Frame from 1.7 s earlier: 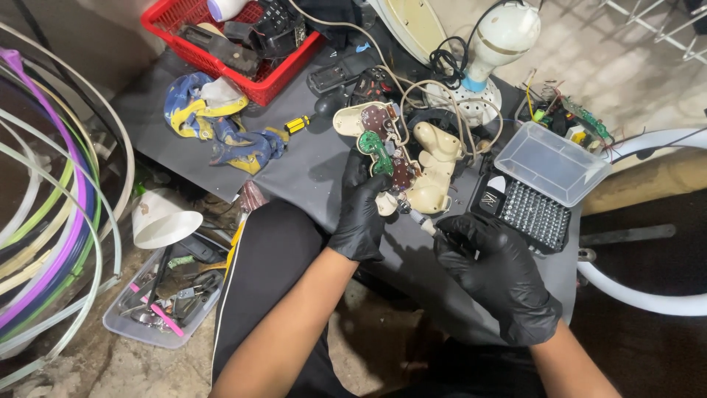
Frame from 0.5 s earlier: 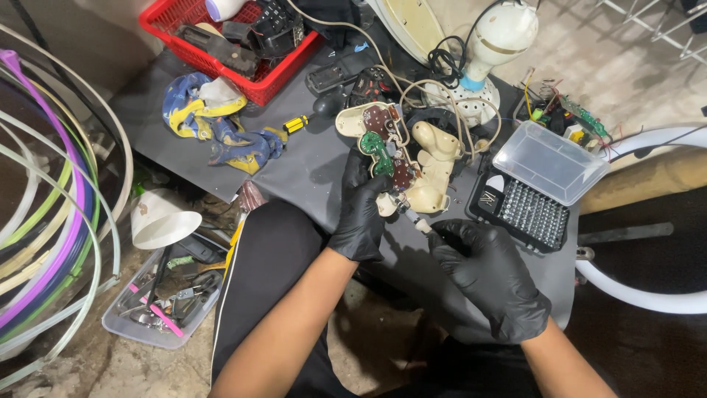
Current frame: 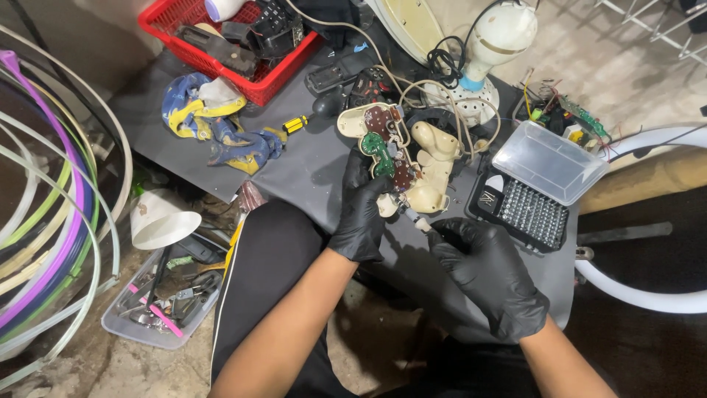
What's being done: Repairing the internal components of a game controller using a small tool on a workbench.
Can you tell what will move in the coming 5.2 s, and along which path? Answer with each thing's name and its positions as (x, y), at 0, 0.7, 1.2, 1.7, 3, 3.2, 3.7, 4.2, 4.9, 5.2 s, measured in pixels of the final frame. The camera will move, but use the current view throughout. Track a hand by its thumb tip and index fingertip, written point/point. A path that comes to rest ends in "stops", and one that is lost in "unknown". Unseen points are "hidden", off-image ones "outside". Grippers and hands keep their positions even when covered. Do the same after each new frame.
open cream controller half with circuit boards: (383, 153) (384, 154) (384, 153) (384, 155) (354, 160) (354, 162) (349, 165) (350, 170) (347, 147) (347, 147)
silver and black precision screwdriver: (428, 229) (428, 229) (433, 229) (451, 215) (425, 204) (420, 205) (418, 203) (424, 201) (438, 206) (439, 206)
left hand: (391, 179)/(376, 138) (392, 182)/(376, 140) (391, 181)/(375, 140) (392, 177)/(376, 140) (348, 165)/(328, 143) (349, 166)/(328, 142) (349, 147)/(304, 138) (326, 152)/(328, 129) (394, 174)/(399, 173) (393, 175)/(396, 173)
right hand: (427, 242)/(423, 227) (428, 235)/(424, 227) (438, 233)/(431, 226) (459, 224)/(453, 210) (431, 213)/(430, 203) (426, 216)/(423, 204) (425, 213)/(421, 200) (432, 213)/(429, 198) (449, 219)/(445, 201) (441, 227)/(439, 205)

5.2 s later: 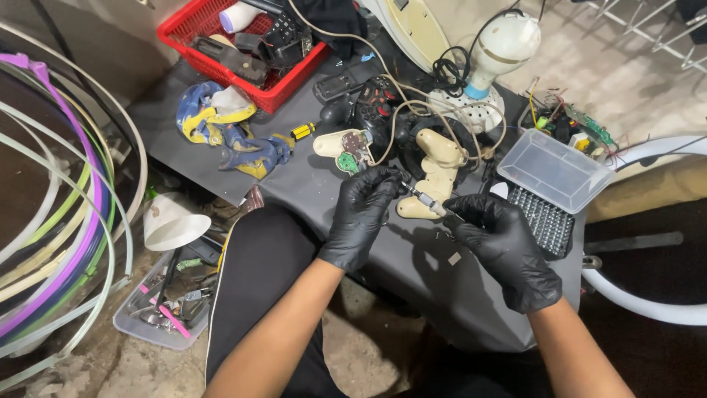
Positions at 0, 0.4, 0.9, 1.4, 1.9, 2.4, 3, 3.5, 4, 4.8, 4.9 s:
left hand: (396, 180)/(399, 178) (395, 172)/(397, 175) (393, 162)/(395, 166) (399, 171)/(397, 178) (395, 166)/(395, 177) (393, 164)/(400, 172) (394, 166)/(397, 170) (394, 167)/(395, 173) (401, 174)/(400, 181) (402, 172)/(407, 175) (396, 166)/(403, 164)
right hand: (443, 231)/(440, 210) (442, 225)/(439, 209) (436, 222)/(437, 208) (438, 219)/(445, 201) (432, 219)/(441, 204) (438, 218)/(447, 200) (438, 219)/(444, 202) (445, 221)/(446, 205) stops

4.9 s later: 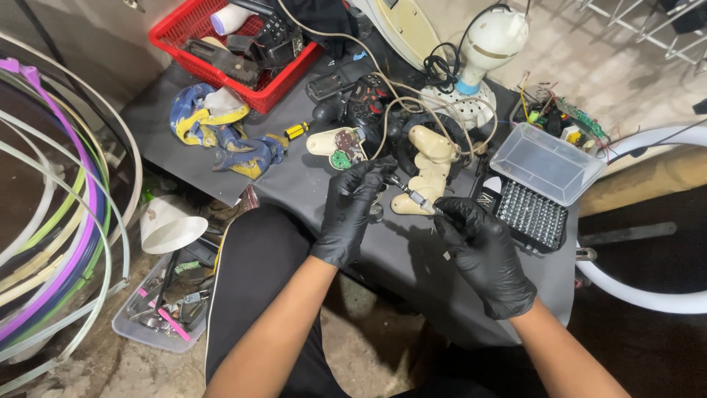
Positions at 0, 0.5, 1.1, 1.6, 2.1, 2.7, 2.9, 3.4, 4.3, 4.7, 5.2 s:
open cream controller half with circuit boards: (345, 150) (345, 150) (345, 150) (346, 167) (341, 169) (363, 166) (370, 166) (376, 165) (385, 162) (388, 163) (390, 164)
silver and black precision screwdriver: (430, 208) (431, 217) (425, 235) (421, 236) (421, 232) stops
left hand: (388, 162)/(395, 161) (351, 158)/(361, 150) (347, 179)/(353, 171) (340, 187)/(344, 187) (337, 184)/(341, 190) (345, 168)/(353, 170) (370, 177)/(365, 177) (393, 175)/(391, 171) (393, 172)/(398, 174) (397, 175)/(400, 172) (405, 192)/(400, 176)
right hand: (437, 220)/(438, 204) (437, 227)/(439, 212) (431, 249)/(433, 236) (429, 242)/(431, 222) (372, 201)/(381, 169) (382, 178)/(382, 170) (392, 173)/(391, 168) (392, 177)/(402, 164) (399, 203)/(399, 195) (393, 193)/(392, 183) (404, 193)/(409, 183)

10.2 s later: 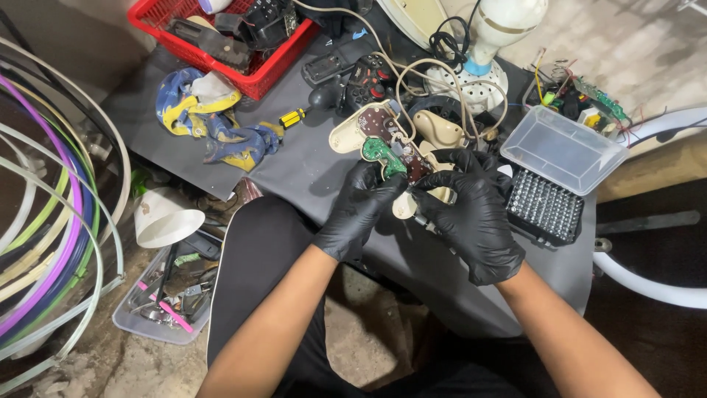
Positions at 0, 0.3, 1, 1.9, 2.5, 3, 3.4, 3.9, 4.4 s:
open cream controller half with circuit boards: (390, 151) (390, 152) (386, 153) (386, 153) (387, 151) (386, 150) (386, 150) (381, 147) (372, 144)
left hand: (401, 179)/(396, 166) (406, 176)/(404, 162) (404, 175)/(399, 162) (401, 192)/(399, 163) (404, 184)/(399, 161) (398, 183)/(394, 161) (404, 179)/(399, 158) (396, 175)/(392, 155) (387, 175)/(383, 157)
right hand: (397, 187)/(406, 175) (398, 188)/(406, 179) (396, 186)/(405, 174) (392, 183)/(405, 169) (391, 186)/(402, 173) (397, 187)/(409, 173) (388, 187)/(400, 168) (432, 183)/(431, 169) (441, 254)/(451, 235)

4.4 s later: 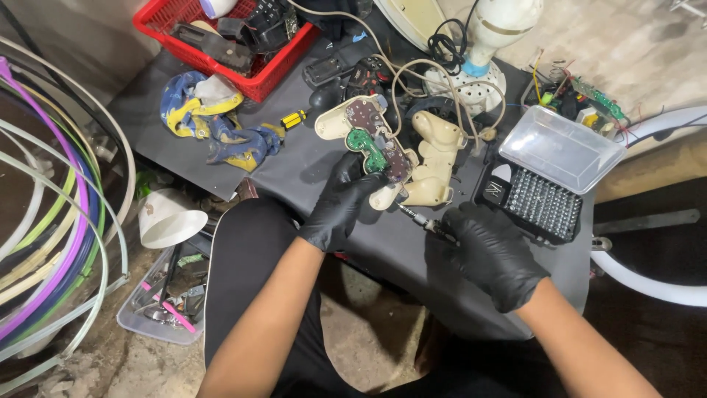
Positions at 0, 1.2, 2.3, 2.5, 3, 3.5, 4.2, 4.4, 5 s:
open cream controller half with circuit boards: (371, 144) (385, 154) (351, 147) (350, 150) (341, 137) stops
silver and black precision screwdriver: (433, 227) (420, 218) (415, 222) (420, 219) (422, 203) stops
left hand: (386, 174)/(382, 157) (396, 184)/(396, 164) (351, 168)/(348, 161) (352, 167)/(349, 168) (382, 168)/(383, 164) (408, 180)/(403, 168) (404, 178)/(408, 176) stops
right hand: (441, 252)/(450, 234) (401, 212)/(406, 200) (412, 229)/(419, 207) (420, 234)/(424, 208) (424, 210)/(431, 198) (414, 210)/(423, 200) (410, 212)/(423, 202) (403, 208)/(416, 196) (408, 217)/(417, 199)

